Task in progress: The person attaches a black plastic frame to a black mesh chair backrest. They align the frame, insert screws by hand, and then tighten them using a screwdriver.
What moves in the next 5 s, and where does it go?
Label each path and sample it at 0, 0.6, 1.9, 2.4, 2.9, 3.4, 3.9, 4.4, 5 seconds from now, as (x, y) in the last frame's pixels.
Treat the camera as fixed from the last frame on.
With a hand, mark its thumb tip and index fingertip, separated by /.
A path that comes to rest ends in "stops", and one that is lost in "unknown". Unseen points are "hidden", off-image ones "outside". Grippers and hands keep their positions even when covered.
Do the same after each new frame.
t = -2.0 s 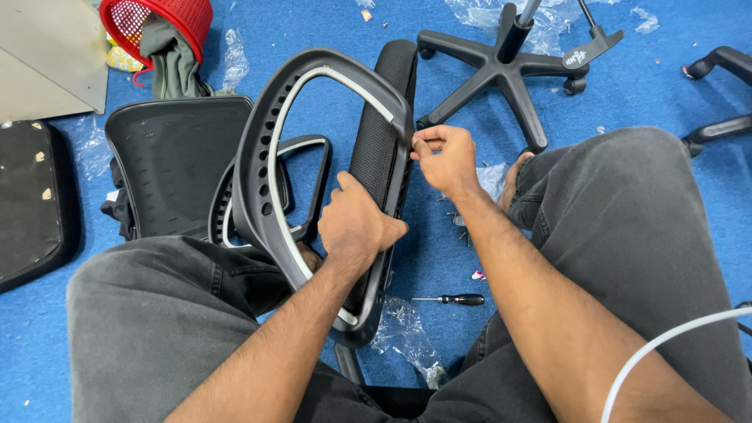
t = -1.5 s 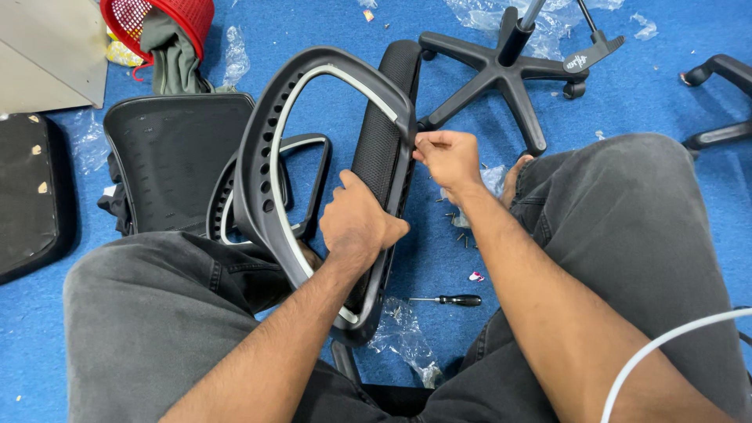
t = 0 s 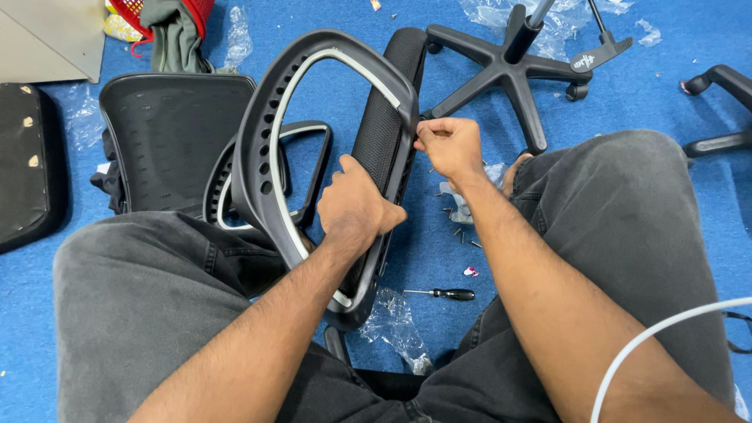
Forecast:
right hand: (420, 126)/(416, 127) (420, 119)/(416, 131) (417, 125)/(410, 114) (417, 123)/(409, 115) (415, 125)/(407, 116) (415, 122)/(404, 118) (422, 128)/(415, 119) (420, 122)/(408, 119) (413, 126)/(404, 121)

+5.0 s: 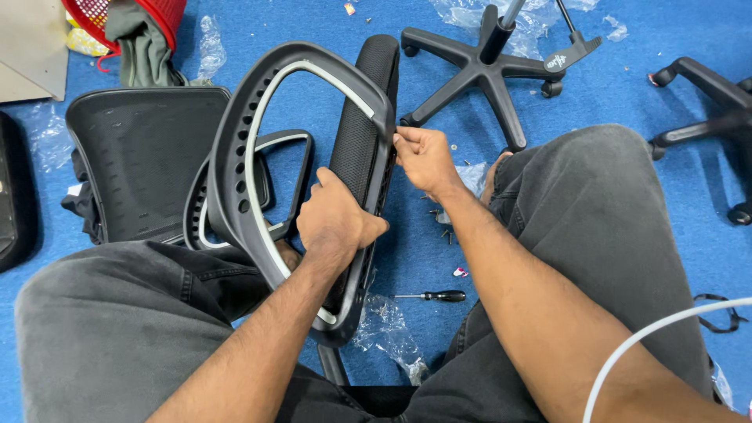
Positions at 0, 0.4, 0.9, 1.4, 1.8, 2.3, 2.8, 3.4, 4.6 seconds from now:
black plastic armrest frame with silver trim: (301, 186) (300, 184) (283, 180) (217, 178) (226, 179) (242, 144) (248, 145) (241, 164) (257, 157)
black mesh chair cushion: (356, 162) (358, 160) (356, 171) (308, 186) (310, 182) (322, 158) (321, 164) (322, 183) (338, 179)
black-handled screwdriver: (436, 296) (436, 296) (436, 296) (416, 287) (427, 286) (456, 271) (445, 234) (441, 170) (443, 147)
small metal screw: (395, 139) (395, 135) hidden hidden hidden (321, 134) stops
left hand: (379, 229)/(327, 186) (378, 225)/(326, 185) (351, 216)/(299, 178) (291, 186)/(230, 148) (289, 195)/(237, 145) (296, 194)/(248, 143) (303, 197)/(250, 148) (303, 199)/(240, 159) (340, 166)/(283, 133)
right hand: (394, 137)/(385, 131) (394, 134)/(386, 127) (411, 186)/(407, 194) (413, 261)/(414, 268) (437, 279)/(442, 273) (466, 266)/(467, 272) (460, 229)/(464, 236) (427, 163)/(432, 172) (431, 143)/(423, 156)

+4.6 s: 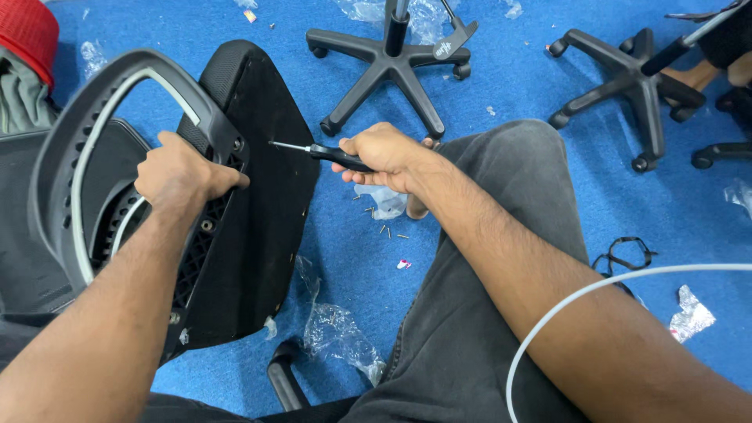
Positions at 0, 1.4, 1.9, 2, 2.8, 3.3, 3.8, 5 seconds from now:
black plastic armrest frame with silver trim: (139, 188) (135, 225) (100, 234) (100, 234) (113, 237) (112, 236) (129, 230) (113, 232)
black mesh chair cushion: (249, 197) (241, 167) (230, 168) (231, 168) (237, 170) (234, 169) (237, 177) (239, 175)
black-handled screwdriver: (324, 153) (255, 219) (238, 233) (237, 230) (231, 221) (228, 209) (256, 204) (251, 207)
small metal screw: (239, 145) (239, 145) (206, 181) (207, 180) (215, 180) (217, 176) (225, 173) (226, 178)
left hand: (247, 183)/(172, 155) (228, 219)/(140, 194) (224, 217)/(136, 205) (224, 217)/(136, 204) (233, 216)/(143, 200) (231, 211)/(146, 195) (243, 207)/(155, 188) (240, 212)/(161, 200)
right hand: (341, 145)/(336, 160) (309, 194)/(309, 189) (293, 200)/(290, 187) (291, 199)/(288, 187) (294, 200)/(288, 182) (293, 190)/(302, 179) (311, 192)/(312, 170) (300, 187)/(318, 173)

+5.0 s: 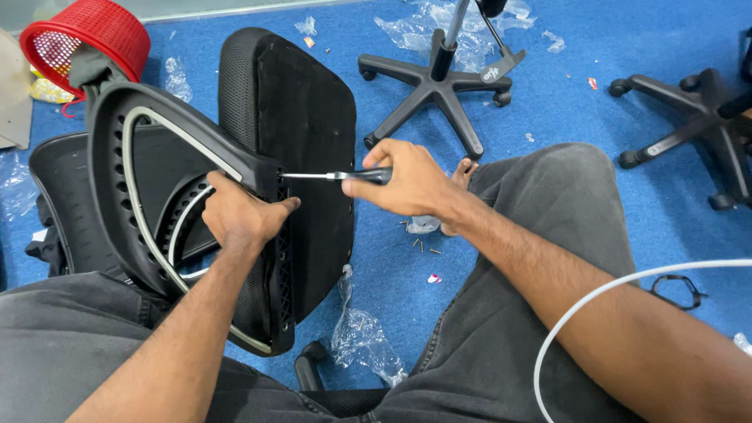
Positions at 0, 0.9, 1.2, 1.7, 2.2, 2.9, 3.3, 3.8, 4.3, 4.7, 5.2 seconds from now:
right hand: (355, 181)/(371, 170) (364, 164)/(367, 149) (363, 177)/(371, 156) (366, 181)/(377, 164) (368, 171)/(378, 161) (369, 176)/(379, 162) (370, 154)/(380, 174) (372, 152)/(379, 163) (367, 183)/(380, 180) (368, 160)/(386, 177) (363, 181)/(372, 177)

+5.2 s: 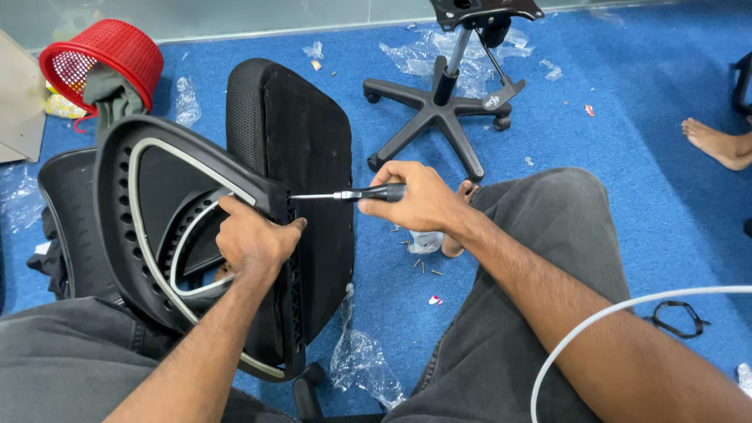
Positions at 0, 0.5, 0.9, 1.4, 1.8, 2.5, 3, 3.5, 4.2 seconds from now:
black mesh chair cushion: (300, 200) (299, 196) (296, 195) (299, 192) (298, 192) (302, 192) (301, 189) (300, 181) (302, 179)
black-handled screwdriver: (350, 195) (351, 192) (350, 188) (352, 180) (353, 183) (349, 203) (338, 209) (338, 211) (339, 200)
right hand: (368, 200)/(376, 196) (374, 206)/(381, 182) (373, 176)/(381, 171) (381, 178)/(379, 167) (373, 198)/(374, 171) (366, 188)/(377, 217) (347, 217)/(363, 214) (351, 207)/(351, 227) (359, 214)/(365, 203)

